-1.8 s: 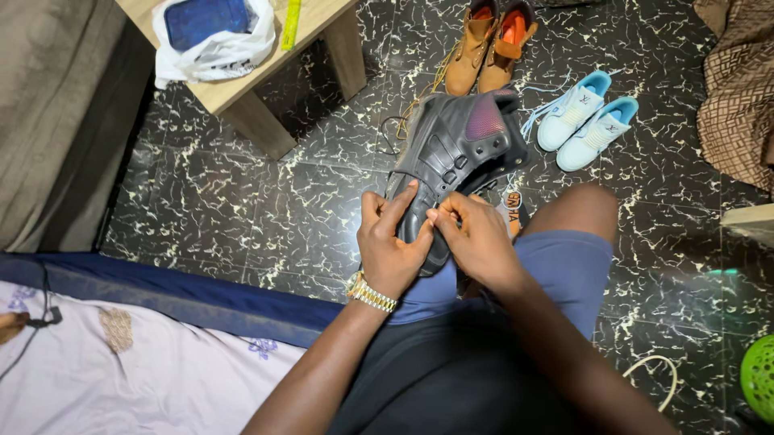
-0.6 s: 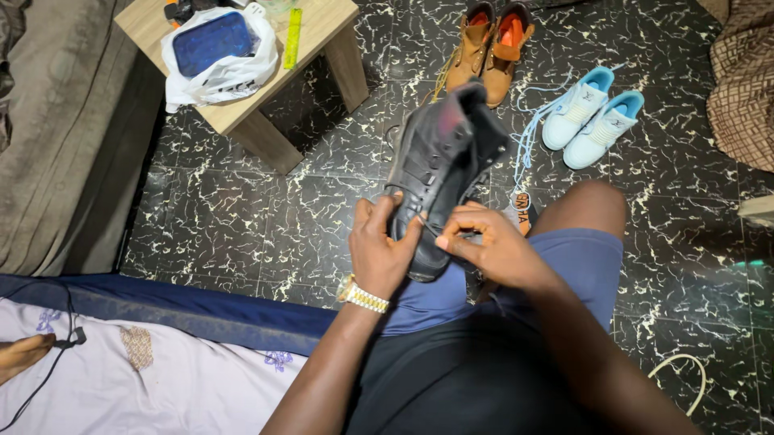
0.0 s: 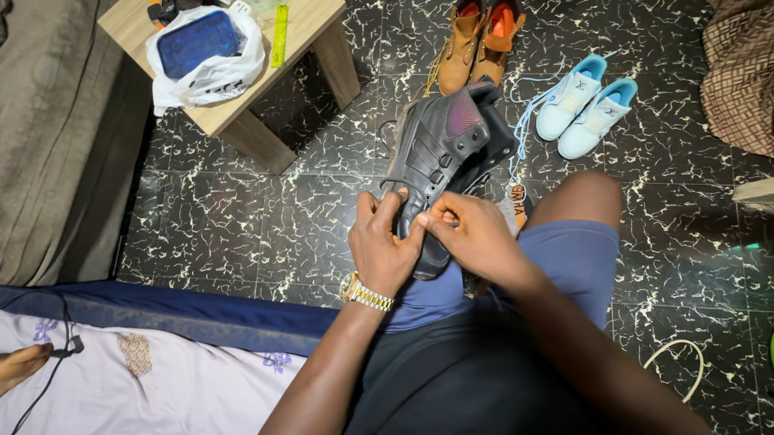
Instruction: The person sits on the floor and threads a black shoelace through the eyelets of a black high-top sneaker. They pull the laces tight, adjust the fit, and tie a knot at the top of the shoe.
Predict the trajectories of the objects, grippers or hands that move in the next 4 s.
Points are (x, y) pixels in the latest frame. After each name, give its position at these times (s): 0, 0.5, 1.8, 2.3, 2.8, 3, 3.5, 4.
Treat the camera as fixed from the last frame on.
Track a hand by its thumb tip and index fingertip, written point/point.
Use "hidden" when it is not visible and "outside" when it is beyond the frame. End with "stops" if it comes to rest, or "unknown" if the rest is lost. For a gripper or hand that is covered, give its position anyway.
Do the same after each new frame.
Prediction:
black shoelace: (426, 209) (427, 210) (429, 224) (431, 224) (435, 227) (428, 215) stops
right hand: (431, 220)/(444, 224) (427, 221)/(440, 223) (432, 232)/(443, 236) (435, 234)/(447, 238) (446, 236)/(454, 239) (432, 231)/(444, 232) (427, 227)/(439, 228) (428, 234)/(438, 236)

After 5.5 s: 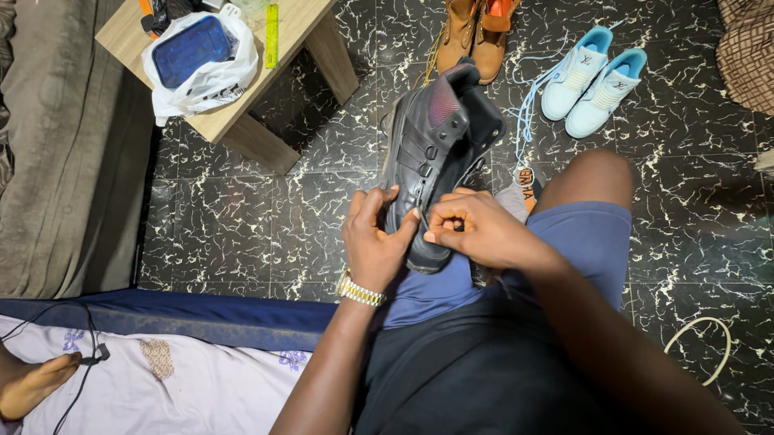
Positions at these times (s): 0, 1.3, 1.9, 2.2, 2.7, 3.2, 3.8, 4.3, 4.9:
black high-top sneaker: (433, 160) (408, 162) (403, 169) (400, 152) (404, 149) (399, 152) stops
black shoelace: (424, 221) hidden (421, 213) (430, 202) (428, 200) (423, 206) (429, 195) (429, 189) (425, 205)
left hand: (413, 213)/(394, 193) (394, 212)/(378, 193) (409, 217)/(379, 204) (431, 178)/(414, 179) (426, 174)/(415, 191) (418, 172)/(412, 188) (418, 171)/(409, 188) stops

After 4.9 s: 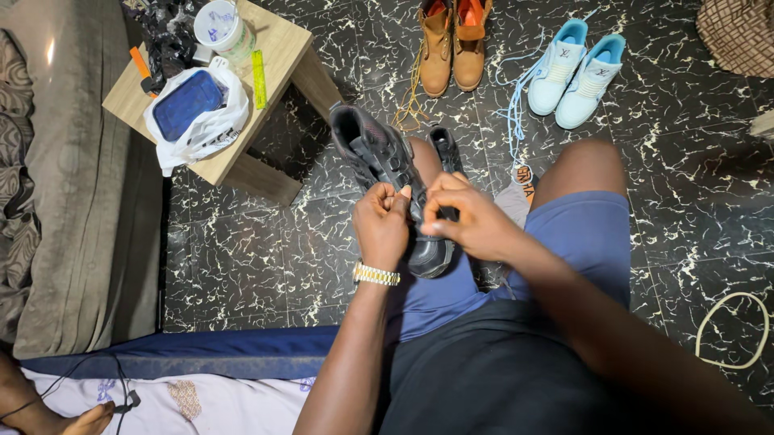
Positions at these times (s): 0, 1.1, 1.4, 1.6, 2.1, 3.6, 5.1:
black shoelace: (417, 217) (422, 201) (420, 217) (417, 209) (418, 208) (426, 214) (417, 213)
right hand: (423, 229)/(434, 220) (423, 218)/(438, 217) (423, 231)/(435, 227) (421, 220)/(433, 218) (424, 223)/(434, 219) (432, 239)/(434, 239) (428, 228)/(446, 227)

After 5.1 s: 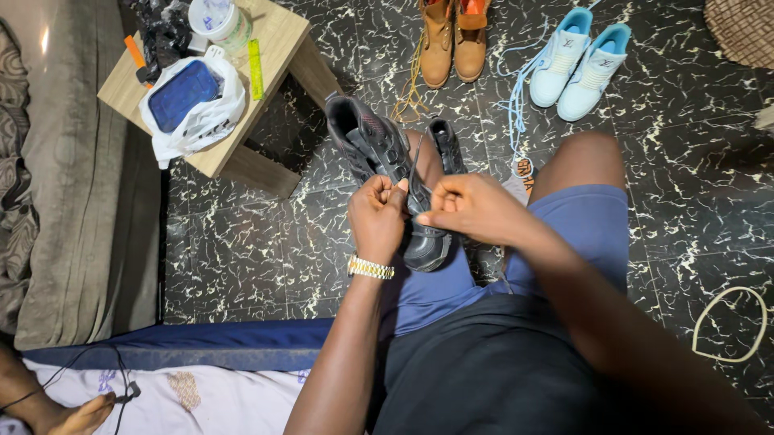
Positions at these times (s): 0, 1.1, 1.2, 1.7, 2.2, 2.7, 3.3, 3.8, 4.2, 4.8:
black high-top sneaker: (387, 164) (386, 165) (386, 166) (386, 170) (393, 176) (372, 168) (369, 163) (371, 152) (374, 160) (392, 155)
black shoelace: (415, 208) (412, 209) (413, 210) (426, 230) (429, 222) (408, 212) (405, 216) (420, 219) (436, 183) (440, 188)
left hand: (403, 183)/(399, 199) (402, 183)/(399, 198) (401, 183)/(399, 197) (398, 178)/(394, 199) (405, 195)/(407, 199) (402, 226)/(394, 209) (408, 209)/(397, 207) (425, 212)/(408, 200) (427, 168)/(416, 173) (429, 202)/(412, 182)
right hand: (426, 223)/(444, 222) (426, 216)/(430, 210) (427, 218)/(430, 212) (453, 223)/(450, 220) (706, 16)/outside (414, 221)/(409, 199) (413, 224)/(422, 213) (420, 225)/(430, 220) (453, 185)/(454, 180) (461, 199)/(455, 191)

